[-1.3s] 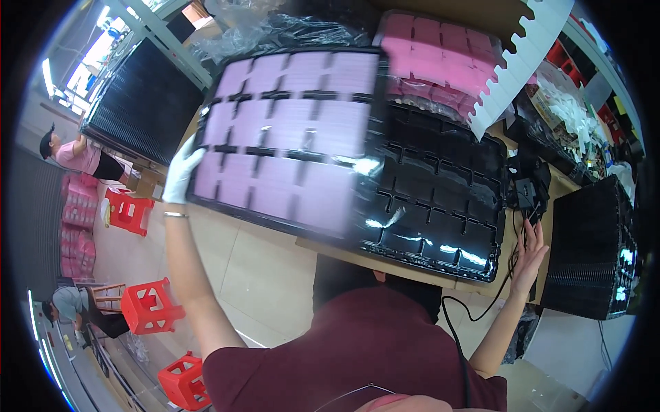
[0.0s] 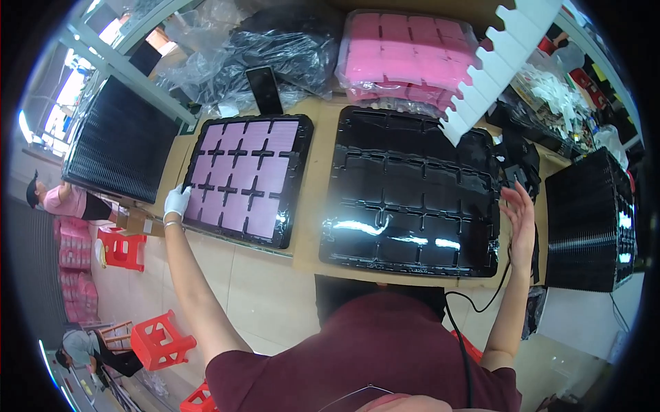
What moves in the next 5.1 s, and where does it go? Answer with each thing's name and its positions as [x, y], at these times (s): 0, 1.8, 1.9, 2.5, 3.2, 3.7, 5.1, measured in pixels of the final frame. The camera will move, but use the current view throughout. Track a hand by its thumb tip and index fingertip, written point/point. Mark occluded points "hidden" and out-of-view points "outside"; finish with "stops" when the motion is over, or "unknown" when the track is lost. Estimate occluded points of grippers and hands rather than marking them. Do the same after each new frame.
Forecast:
long white notched sticker strip: [497, 68] [312, 93] [314, 93] [306, 95] [288, 105] [289, 108] [332, 128]
left hand: [188, 187]/[181, 184] [314, 148]/[315, 150] [314, 148]/[316, 150] [319, 152]/[321, 144] [307, 143]/[309, 150] [299, 153]/[302, 145] [337, 174]/[337, 182]
right hand: [529, 206]/[515, 181] [371, 128]/[381, 125] [374, 128]/[383, 123] [465, 143]/[474, 144] [395, 141]/[395, 141] [370, 130]/[377, 126] [361, 214]/[360, 205]

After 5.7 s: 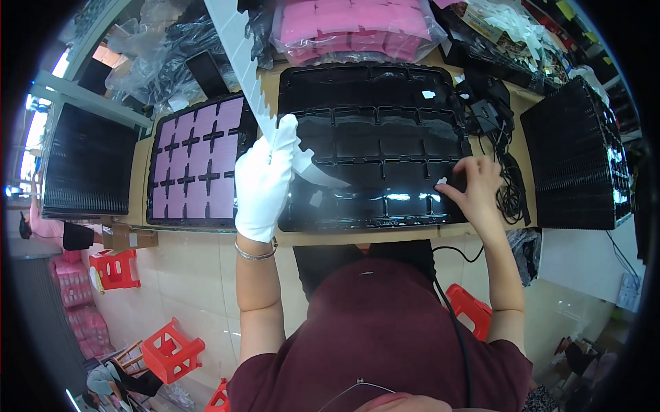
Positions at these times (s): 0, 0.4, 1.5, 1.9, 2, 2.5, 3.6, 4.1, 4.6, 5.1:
long white notched sticker strip: [251, 82] [273, 79] [255, 87] [249, 90] [254, 90] [221, 108] [414, 15] stops
short translucent piece of backing tape: hidden hidden hidden hidden hidden [356, 177] [304, 154] [299, 145] [311, 89] [315, 94]
left hand: [291, 129]/[296, 139] [307, 137]/[309, 149] [286, 141]/[291, 147] [282, 141]/[290, 148] [285, 142]/[291, 147] [284, 178]/[299, 170] [294, 151]/[298, 159] [280, 138]/[284, 147] [263, 153]/[268, 148] [270, 162]/[273, 159]
right hand: [446, 181]/[455, 170] [342, 189]/[335, 184] [329, 188]/[324, 195] [333, 199]/[324, 200] [331, 194]/[327, 196] [351, 156]/[345, 160] [301, 152]/[324, 149] [310, 131]/[307, 135] [322, 91]/[320, 86] [327, 100]/[323, 94]

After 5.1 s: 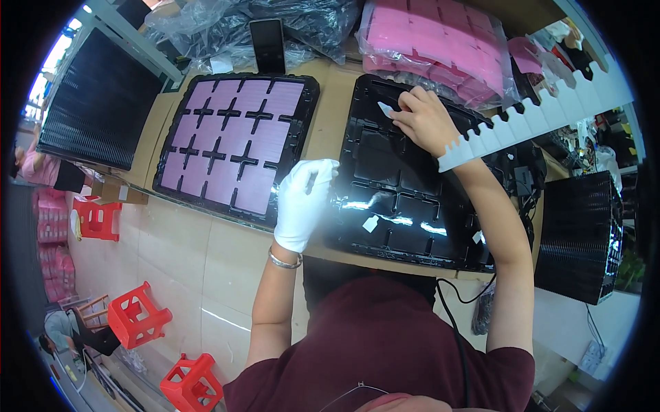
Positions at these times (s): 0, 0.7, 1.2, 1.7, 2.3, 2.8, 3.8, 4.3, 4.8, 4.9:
short translucent piece of backing tape: [386, 109] [385, 109] [426, 89] hidden hidden hidden hidden hidden hidden hidden
small white adhesive tab: [370, 224] [370, 224] [370, 224] [370, 224] [370, 224] [370, 224] [370, 224] [368, 224] [375, 268] [377, 278]
right hand: [396, 120]/[393, 112] [397, 125]/[392, 117] [449, 81]/[446, 81] [537, 115]/[541, 112] [475, 148]/[479, 147] [479, 146]/[481, 147] [427, 193]/[421, 194] [373, 217]/[381, 214] [366, 246]/[371, 239] [383, 271]/[387, 265]

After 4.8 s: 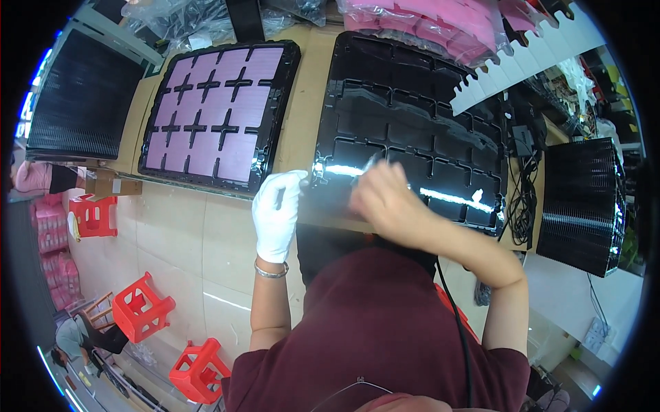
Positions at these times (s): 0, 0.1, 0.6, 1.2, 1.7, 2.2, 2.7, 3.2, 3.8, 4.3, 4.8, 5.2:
pink foam sheet with cross slots: [425, 7] [425, 7] [425, 7] [425, 7] [425, 7] [425, 7] outside outside [438, 58] [434, 112] [435, 130] [435, 132]
small white adhesive tab: [477, 196] [477, 196] [477, 196] [477, 196] [476, 228] hidden hidden hidden hidden hidden hidden hidden
left hand: [294, 181]/[298, 178] [291, 183]/[295, 179] [309, 184]/[313, 181] [312, 178]/[317, 176] [309, 177]/[313, 175] [301, 173]/[306, 173] [309, 157]/[314, 158] [351, 115]/[351, 96] [380, 54]/[379, 49] [351, 123]/[333, 87] [347, 141]/[325, 103] [350, 170]/[339, 144]
right hand: [358, 209]/[363, 200] [377, 234]/[381, 227] [488, 193]/[490, 186] [476, 193]/[481, 192] [480, 223]/[485, 219] [572, 36]/[576, 36] [450, 33]/[458, 20] [472, 7]/[477, 3] [508, 98]/[501, 95] [495, 182]/[489, 175] [491, 194]/[487, 188] [494, 193]/[489, 188]

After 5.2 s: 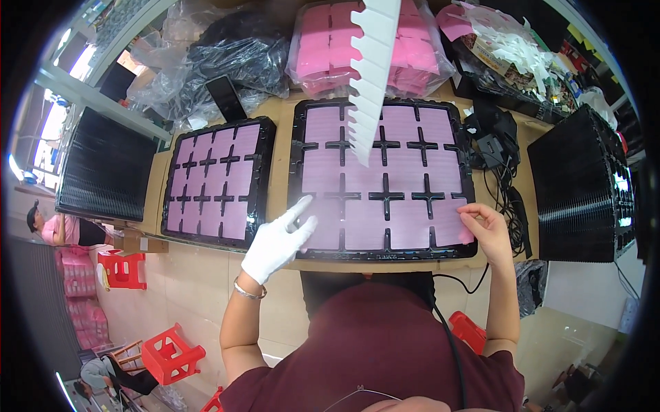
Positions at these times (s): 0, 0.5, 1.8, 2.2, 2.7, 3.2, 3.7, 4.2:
black plastic tray: [384, 175] [384, 175] [384, 175] [384, 175] [384, 175] [385, 173] [269, 171] [220, 185]
pink foam sheet with cross slots: [384, 174] [384, 172] [386, 174] [384, 173] [384, 173] [386, 173] [270, 171] [218, 185]
left hand: [314, 223]/[308, 202] [330, 133]/[326, 116] [324, 221]/[321, 175] [325, 216]/[301, 164] [323, 142]/[316, 127] [300, 181]/[284, 164] [189, 204]/[176, 180] [166, 203]/[161, 201]
right hand: [464, 213]/[459, 209] [428, 131]/[430, 115] [443, 220]/[452, 190] [454, 203]/[456, 178] [437, 138]/[437, 131] [488, 163]/[468, 144] [513, 183]/[497, 164] [504, 192]/[490, 174]

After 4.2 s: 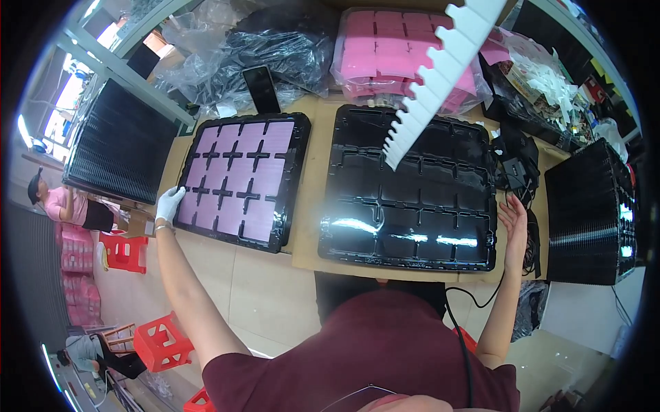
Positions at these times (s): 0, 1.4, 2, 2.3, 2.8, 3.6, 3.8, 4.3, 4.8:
long white notched sticker strip: [438, 78] [349, 86] [265, 87] [283, 85] [319, 81] [329, 100] [301, 99] [344, 100] [365, 104]
left hand: [184, 188]/[178, 185] [354, 141]/[344, 153] [281, 139]/[279, 153] [294, 137]/[293, 153] [336, 141]/[332, 155] [336, 162]/[332, 175] [312, 159]/[312, 174] [352, 171]/[347, 180] [388, 180]/[380, 169]
right hand: [525, 213]/[512, 195] [405, 196]/[401, 182] [363, 131]/[370, 125] [359, 133]/[359, 123] [422, 164]/[429, 163] [375, 215]/[378, 211] [362, 226]/[363, 216] [424, 180]/[382, 177] [450, 228]/[456, 224]

